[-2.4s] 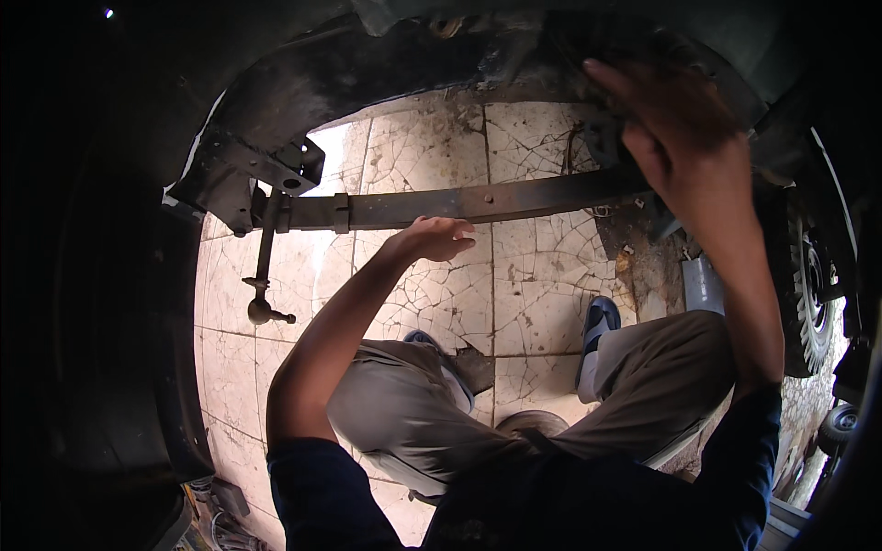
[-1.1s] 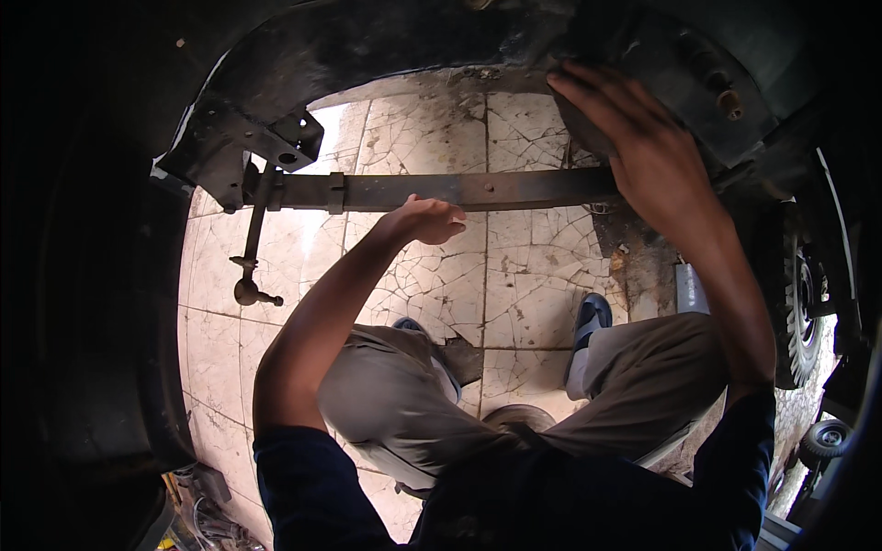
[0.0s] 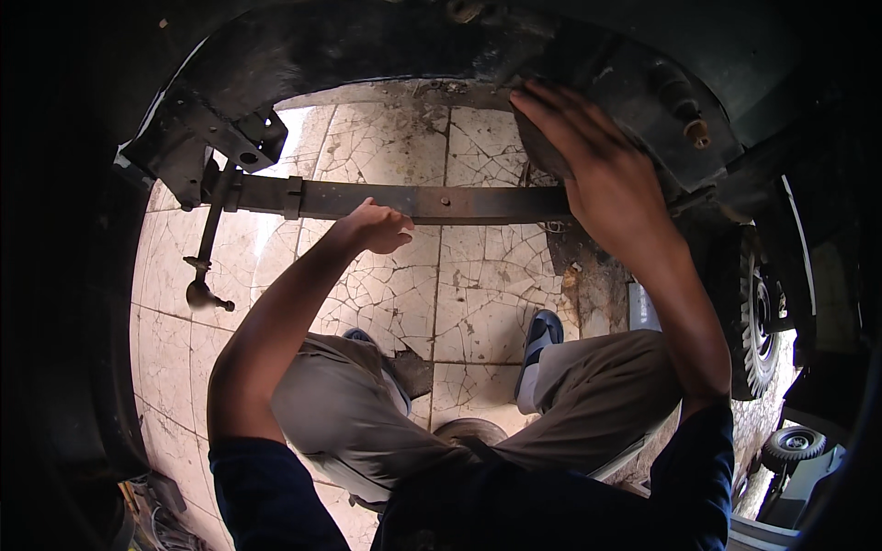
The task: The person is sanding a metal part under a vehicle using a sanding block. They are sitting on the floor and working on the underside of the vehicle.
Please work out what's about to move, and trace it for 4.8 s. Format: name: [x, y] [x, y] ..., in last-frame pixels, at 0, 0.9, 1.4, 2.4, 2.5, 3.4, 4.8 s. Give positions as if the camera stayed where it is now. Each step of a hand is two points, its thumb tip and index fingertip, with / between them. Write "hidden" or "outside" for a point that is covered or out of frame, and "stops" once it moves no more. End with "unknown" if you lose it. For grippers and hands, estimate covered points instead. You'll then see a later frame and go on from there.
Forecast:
right hand: [579, 152]/[526, 97] [582, 160]/[531, 97] [585, 157]/[536, 96] [590, 166]/[540, 98] [589, 168]/[539, 99] [590, 158]/[542, 98] [569, 165]/[539, 104]

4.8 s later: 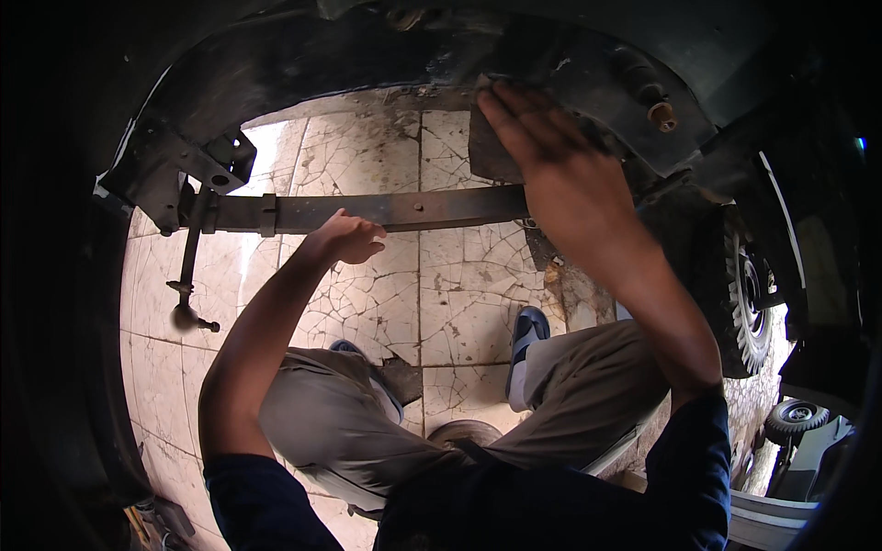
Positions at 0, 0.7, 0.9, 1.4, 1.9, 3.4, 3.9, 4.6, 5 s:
dark sandpaper sheet: [502, 135] [498, 139] [497, 138] [498, 137] [499, 141] [495, 144] [492, 138] [488, 132] [482, 139]
left hand: [378, 249]/[379, 238] [378, 250]/[377, 240] [378, 250]/[377, 241] [377, 250]/[377, 240] [377, 250]/[377, 240] [396, 226]/[403, 213] [408, 220]/[414, 202] [414, 203]/[418, 191] [420, 196]/[423, 182]
right hand: [532, 161]/[496, 103] [536, 166]/[489, 97] [537, 166]/[491, 97] [536, 167]/[494, 100] [537, 172]/[495, 104] [540, 171]/[492, 100] [530, 166]/[492, 96] [513, 160]/[494, 98] [506, 167]/[491, 103]

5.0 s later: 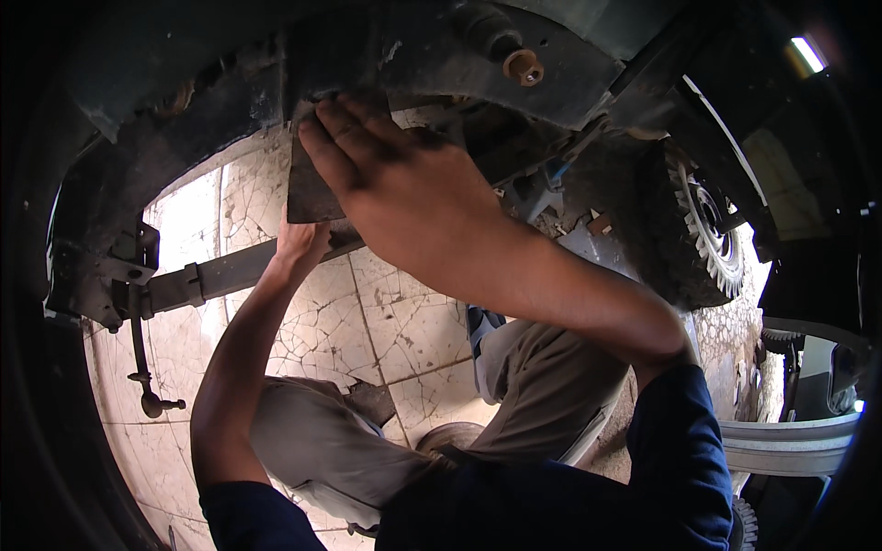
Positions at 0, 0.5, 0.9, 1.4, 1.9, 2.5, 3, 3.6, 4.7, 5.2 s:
dark sandpaper sheet: [325, 165] [324, 162] [330, 159] [319, 162] [328, 158] [331, 158] [329, 153] stops
left hand: [331, 220]/[331, 205] [316, 243]/[313, 224] [304, 260]/[298, 223] [300, 276]/[299, 224] [296, 272]/[294, 221] [297, 269]/[296, 224] [296, 267]/[295, 224] [296, 267]/[295, 225] [326, 269]/[327, 229] [320, 266]/[328, 228]
right hand: [362, 184]/[322, 124] [361, 184]/[323, 120] [367, 179]/[324, 118] [358, 182]/[313, 124] [375, 170]/[313, 120] [384, 166]/[318, 119] [383, 165]/[316, 114] [379, 163]/[314, 115] [394, 157]/[320, 111] [399, 155]/[317, 113]

